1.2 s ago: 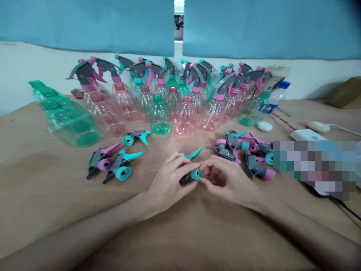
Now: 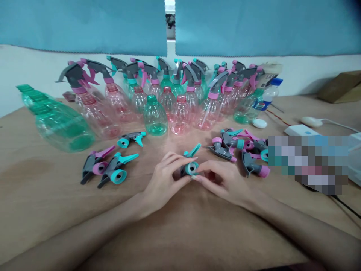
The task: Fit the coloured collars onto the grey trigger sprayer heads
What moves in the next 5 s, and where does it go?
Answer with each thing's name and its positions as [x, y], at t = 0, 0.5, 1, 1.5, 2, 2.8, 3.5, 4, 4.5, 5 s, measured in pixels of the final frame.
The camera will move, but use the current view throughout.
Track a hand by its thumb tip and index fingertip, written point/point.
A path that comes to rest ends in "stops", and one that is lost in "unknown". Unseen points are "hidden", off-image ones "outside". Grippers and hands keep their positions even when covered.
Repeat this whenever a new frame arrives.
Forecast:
grey sprayer head with teal collar: [188, 166] [190, 168] [187, 164] [189, 169] [188, 164] [246, 159] [248, 169] stops
grey sprayer head with pink collar: [94, 165] [94, 165] [94, 165] [94, 165] [94, 165] [94, 165] [86, 172] [77, 177] [170, 187] [189, 169]
small white gasket disc: hidden hidden hidden hidden hidden hidden hidden hidden [174, 187] [191, 171]
left hand: [195, 176]/[197, 163] [195, 177]/[200, 163] [192, 173]/[196, 160] [196, 178]/[200, 166] [192, 173]/[198, 159] [249, 170]/[258, 150] [93, 168]/[100, 158] [89, 180]/[95, 167] [174, 194]/[180, 181] [193, 177]/[194, 168]
right hand: [198, 179]/[196, 175] [193, 183]/[193, 170] [194, 183]/[192, 177] [196, 181]/[193, 172] [199, 178]/[193, 173] [208, 229]/[206, 207] [197, 183]/[195, 182] [194, 178]/[195, 179] [189, 203]/[184, 180] [192, 181]/[191, 167]

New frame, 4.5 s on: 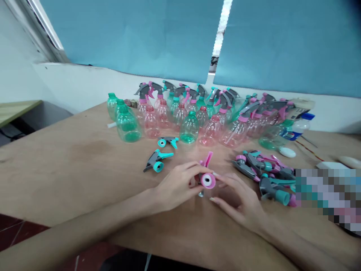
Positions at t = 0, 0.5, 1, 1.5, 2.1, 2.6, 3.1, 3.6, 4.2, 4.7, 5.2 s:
grey sprayer head with pink collar: [206, 177] [222, 170] [221, 166] [217, 166] [222, 171] [223, 172] [220, 168] [217, 162] [219, 168] [225, 177] [224, 177]
small white gasket disc: [207, 180] [220, 173] [219, 170] [216, 171] [222, 176] [224, 173] [225, 171] [233, 166] [230, 174] [227, 181] [226, 182]
left hand: [206, 186]/[212, 176] [220, 179]/[223, 172] [221, 178]/[223, 168] [218, 176]/[223, 166] [222, 181]/[229, 175] [222, 185]/[228, 182] [223, 180]/[228, 171] [218, 172]/[220, 163] [222, 179]/[224, 170] [227, 189]/[228, 177] [227, 191]/[230, 177]
right hand: [216, 199]/[215, 177] [220, 181]/[221, 170] [221, 180]/[221, 169] [218, 184]/[218, 170] [220, 183]/[222, 176] [218, 185]/[223, 186] [229, 174]/[225, 178] [231, 168]/[231, 163] [232, 174]/[230, 178] [228, 176]/[229, 181] [241, 169]/[242, 167]

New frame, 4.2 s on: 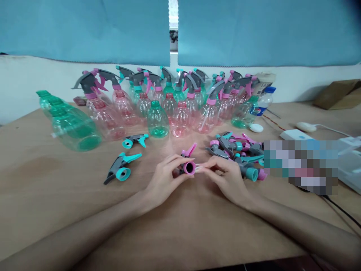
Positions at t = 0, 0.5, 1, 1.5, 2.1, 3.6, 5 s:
grey sprayer head with pink collar: [187, 166] [192, 176] [192, 175] [189, 174] [189, 174] [190, 175] [227, 145]
small white gasket disc: [199, 169] [197, 178] [198, 178] [196, 177] [196, 175] hidden hidden
left hand: [194, 175]/[195, 164] [199, 184]/[199, 172] [199, 187]/[201, 171] [198, 182]/[201, 168] [198, 182]/[201, 170] [199, 185]/[201, 171] [234, 152]/[240, 138]
right hand: [201, 169]/[200, 172] [197, 173]/[199, 177] [210, 161]/[210, 159] [203, 179]/[199, 174] [201, 179]/[198, 173] [199, 181]/[196, 177] [202, 206]/[207, 203]

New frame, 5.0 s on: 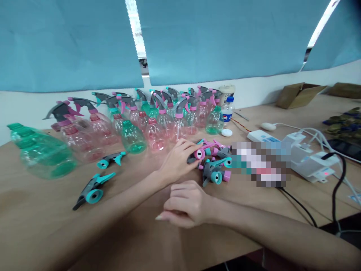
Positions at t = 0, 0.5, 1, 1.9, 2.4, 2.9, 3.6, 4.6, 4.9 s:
grey sprayer head with pink collar: [197, 154] [203, 163] stops
grey sprayer head with teal collar: [91, 191] [91, 191] [91, 191] [88, 205] [105, 203] [161, 179] [159, 178] [164, 183] [164, 183]
small white gasket disc: hidden hidden hidden hidden [112, 203] [165, 180] [163, 179] hidden hidden
left hand: [200, 161]/[203, 148] [155, 164]/[159, 160] [67, 190]/[74, 184] [95, 211]/[103, 195] [112, 213]/[117, 202] [167, 188]/[169, 177] [167, 186]/[169, 175] [168, 192]/[172, 185] [168, 192]/[173, 187]
right hand: [157, 220]/[169, 215] [164, 187]/[165, 178] [165, 191]/[159, 176] [97, 210]/[91, 197] [135, 202]/[134, 193] [168, 190]/[166, 186] [165, 193]/[165, 179] [166, 195]/[168, 188] [164, 196]/[169, 193]

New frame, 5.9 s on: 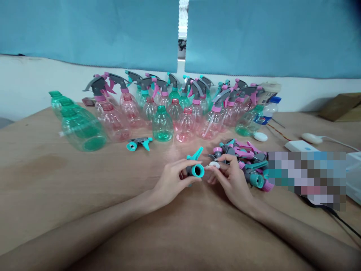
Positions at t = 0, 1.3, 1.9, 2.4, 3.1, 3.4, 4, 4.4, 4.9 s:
grey sprayer head with teal collar: [195, 168] [198, 175] [195, 173] [197, 177] [196, 179] [196, 179] [198, 175] stops
small white gasket disc: [214, 165] [204, 178] [201, 176] [203, 180] [203, 182] [203, 181] [202, 179] [202, 178] hidden
left hand: [200, 178]/[202, 167] [203, 186]/[207, 175] [202, 183]/[204, 171] [203, 187]/[206, 175] [203, 189]/[206, 176] [203, 189]/[206, 177] [204, 187]/[208, 174] stops
right hand: [212, 167]/[217, 163] [205, 180]/[206, 176] [211, 179]/[211, 173] [210, 185]/[208, 177] [211, 187]/[205, 173] [209, 188]/[203, 169] [208, 179]/[208, 171] [207, 183]/[207, 173] [207, 181]/[204, 174]

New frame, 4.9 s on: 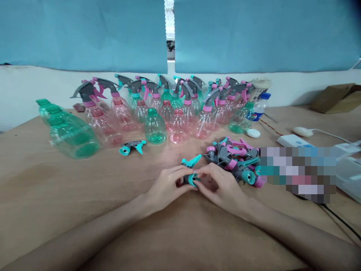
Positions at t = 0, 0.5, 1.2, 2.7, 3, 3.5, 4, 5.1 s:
grey sprayer head with teal collar: [189, 176] [184, 161] [232, 156] [237, 160] stops
grey sprayer head with teal collar: [131, 148] [131, 148] [131, 148] [166, 179] [176, 183] [182, 177] [183, 179] [186, 188]
left hand: [198, 186]/[198, 176] [186, 168]/[192, 158] [217, 160]/[227, 152] [168, 190]/[175, 180] [184, 195]/[187, 180] [187, 189]/[188, 177] [188, 192]/[192, 178] [192, 200]/[195, 188]
right hand: [200, 182]/[196, 176] [204, 183]/[199, 177] [202, 195]/[199, 192] [193, 194]/[183, 179] [194, 194]/[188, 175] [193, 196]/[188, 181] [192, 200]/[187, 182] [189, 209]/[191, 200]

